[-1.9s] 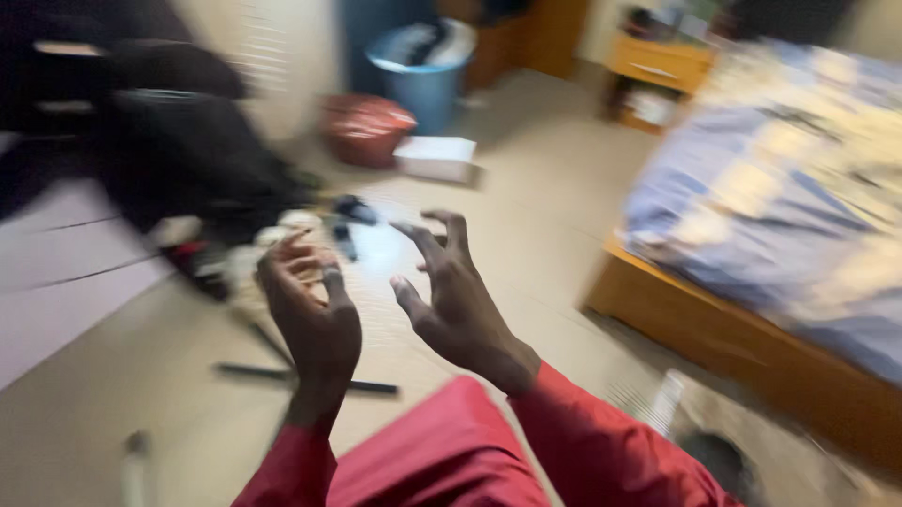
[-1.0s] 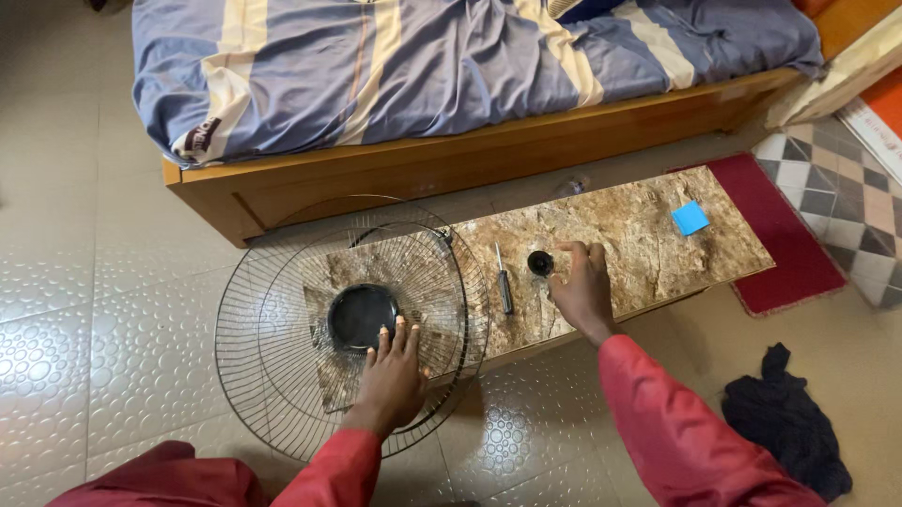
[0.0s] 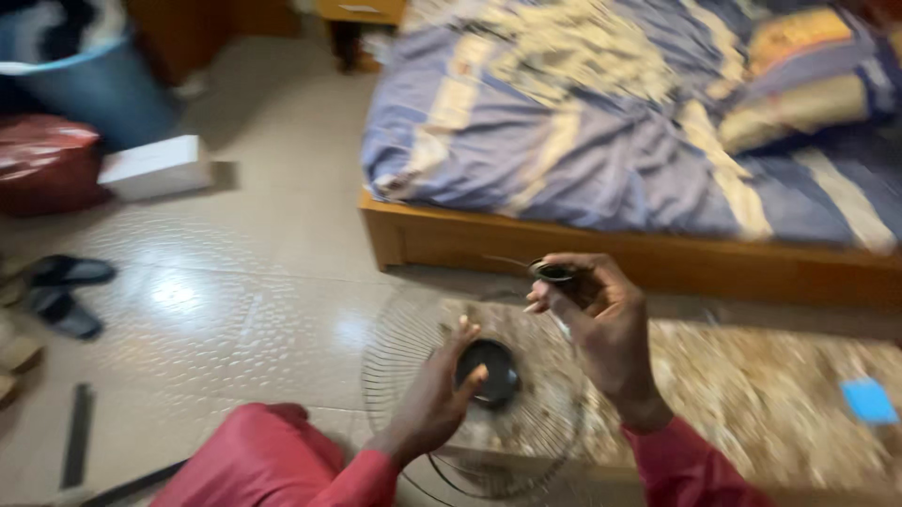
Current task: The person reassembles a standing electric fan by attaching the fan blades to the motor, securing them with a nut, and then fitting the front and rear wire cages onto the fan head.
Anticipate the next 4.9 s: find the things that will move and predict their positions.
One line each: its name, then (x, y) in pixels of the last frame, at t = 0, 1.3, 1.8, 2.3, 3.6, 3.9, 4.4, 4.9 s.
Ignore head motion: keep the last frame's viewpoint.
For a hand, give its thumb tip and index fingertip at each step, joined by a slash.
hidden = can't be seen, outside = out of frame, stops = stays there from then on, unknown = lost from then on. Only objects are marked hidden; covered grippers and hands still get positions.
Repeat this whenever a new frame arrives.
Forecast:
round black blade nut: (555, 273) hidden outside outside outside outside outside outside

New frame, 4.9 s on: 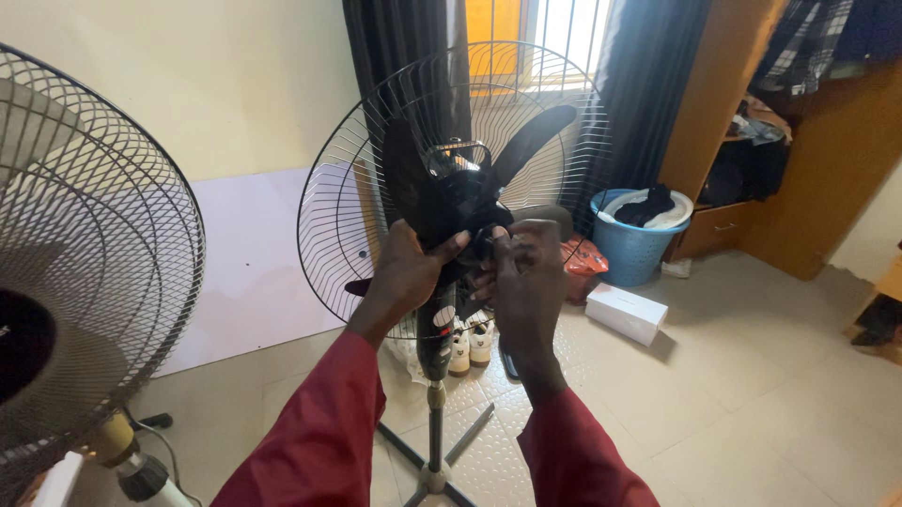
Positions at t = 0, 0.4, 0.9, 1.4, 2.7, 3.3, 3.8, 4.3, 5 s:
left hand: (468, 237)/(446, 244) (467, 238)/(451, 245) (479, 247)/(462, 238) (472, 239)/(430, 234) (459, 218)/(444, 230) (459, 217)/(425, 236) (456, 217)/(446, 221) (457, 219)/(431, 238) (457, 218)/(426, 236)
right hand: (495, 230)/(505, 236) (475, 246)/(494, 249) (511, 231)/(477, 274) (487, 236)/(501, 236) (476, 240)/(513, 228) (478, 234)/(498, 230) (504, 252)/(511, 214) (487, 234)/(490, 237) (500, 234)/(529, 230)

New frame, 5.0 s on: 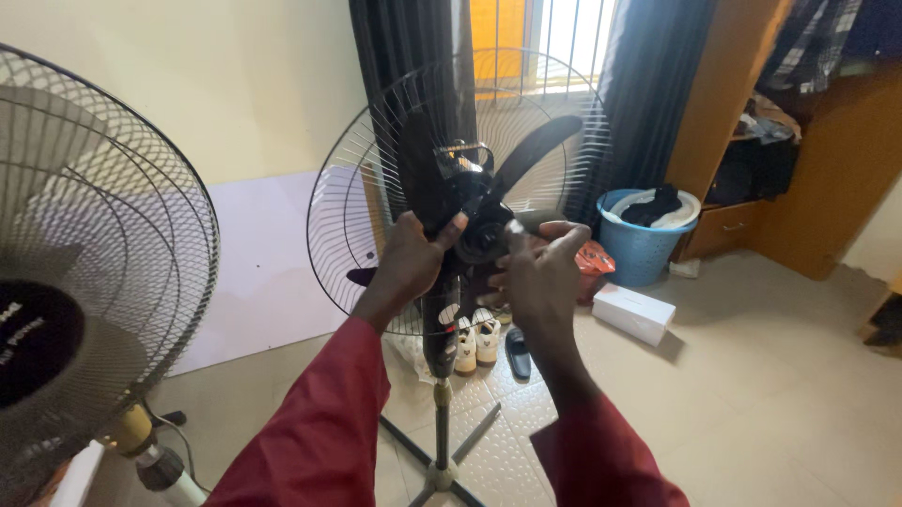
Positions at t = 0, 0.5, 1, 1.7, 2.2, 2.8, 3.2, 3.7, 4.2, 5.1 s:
left hand: (466, 221)/(436, 240) (465, 224)/(429, 237) (466, 223)/(431, 235) (463, 224)/(425, 234) (462, 221)/(437, 232) (461, 221)/(429, 233) (462, 221)/(451, 230) (459, 221)/(437, 226) (463, 221)/(442, 232) (461, 223)/(454, 215)
right hand: (509, 236)/(537, 232) (517, 238)/(543, 230) (520, 241)/(483, 261) (496, 234)/(467, 257) (511, 245)/(485, 266) (481, 256)/(501, 245) (474, 238)/(470, 268) (465, 253)/(494, 257) (494, 233)/(483, 258) (478, 239)/(483, 265)

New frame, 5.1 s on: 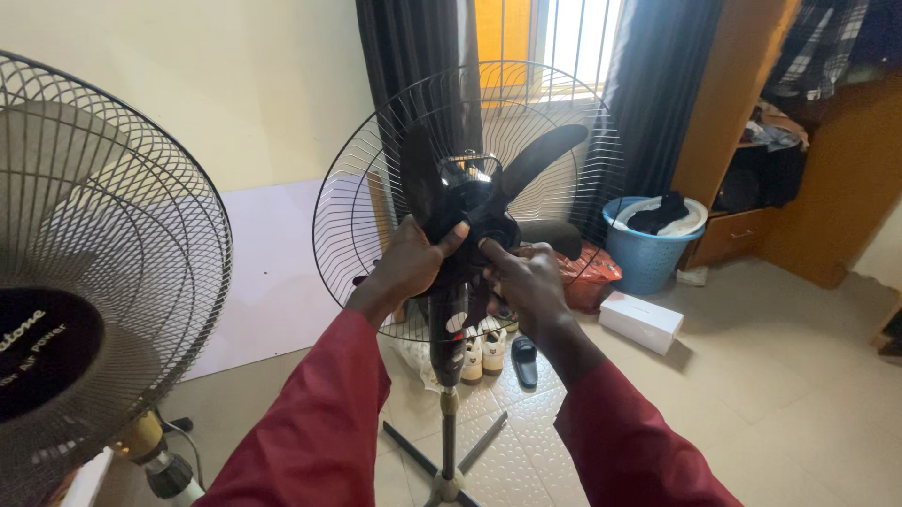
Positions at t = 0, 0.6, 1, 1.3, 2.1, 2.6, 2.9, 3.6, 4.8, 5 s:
left hand: (466, 227)/(459, 219) (466, 228)/(455, 219) (465, 228)/(457, 225) (461, 233)/(448, 228) (320, 264)/(300, 220) (320, 281)/(300, 224) (317, 279)/(296, 222) (339, 292)/(283, 269) (398, 296)/(388, 289) (384, 286)/(358, 277)
right hand: (483, 243)/(488, 269) (481, 254)/(486, 266) (474, 245)/(481, 270) (491, 258)/(515, 252) (578, 264)/(601, 230) (587, 253)/(603, 224) (587, 256)/(596, 229) (531, 272)/(554, 238) (485, 263)/(487, 208) (480, 262)/(508, 206)

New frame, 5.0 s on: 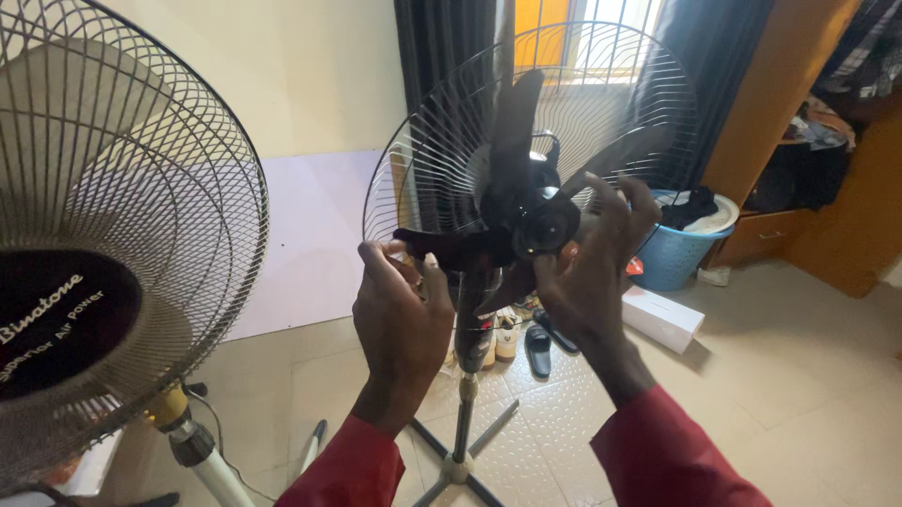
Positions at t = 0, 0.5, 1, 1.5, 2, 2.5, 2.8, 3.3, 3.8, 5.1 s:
black five-blade fan propeller: (533, 217) (529, 198) (524, 192) (527, 190) (518, 190) (519, 204) stops
standing fan with rear wire cage: (524, 176) (530, 163) (527, 167) (518, 167) (510, 161) (510, 159) (510, 162) stops
left hand: (430, 259)/(403, 248) (388, 216)/(333, 185) (385, 206)/(394, 185) (382, 211)/(401, 185) (376, 205)/(383, 179) (364, 225)/(367, 209) (361, 224)/(369, 215) (370, 243)/(352, 219) (731, 493)/(724, 453) outside
right hand: (534, 240)/(574, 181) (489, 224)/(523, 166) (499, 210)/(530, 170) (500, 201)/(542, 175) (495, 193)/(532, 171) (574, 220)/(625, 165) (687, 208)/(712, 179) (680, 233)/(685, 193) outside outside

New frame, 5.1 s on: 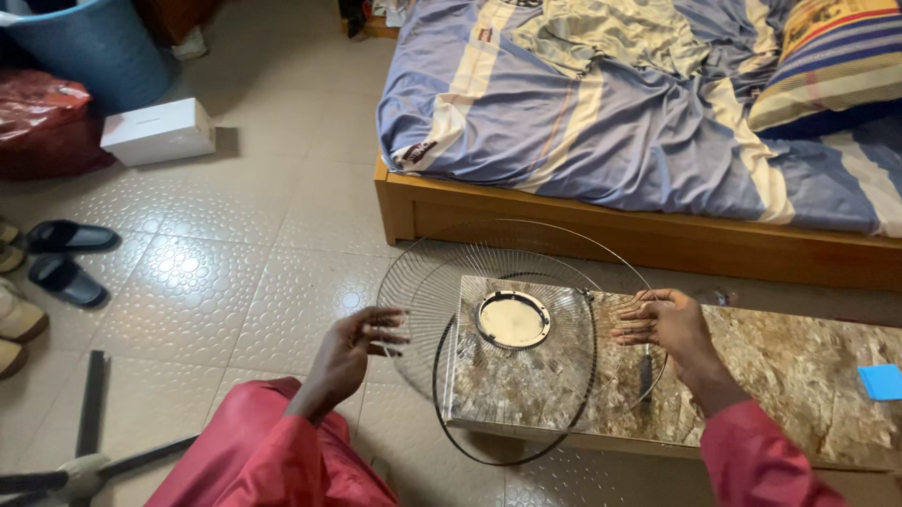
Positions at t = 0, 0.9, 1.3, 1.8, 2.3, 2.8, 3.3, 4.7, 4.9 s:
front wire cage with black badge: (514, 321) (256, 252) (45, 242) hidden hidden hidden hidden hidden hidden
thin black cage rim ring: (516, 369) (514, 363) (458, 328) (241, 284) (33, 290) outside outside outside outside
left hand: (375, 331)/(396, 307) (207, 299)/(232, 283) outside/(37, 289) outside outside unknown
right hand: (646, 303)/(637, 299) (572, 295)/(582, 293) (482, 240)/(478, 217) (186, 191)/(175, 190) outside unknown

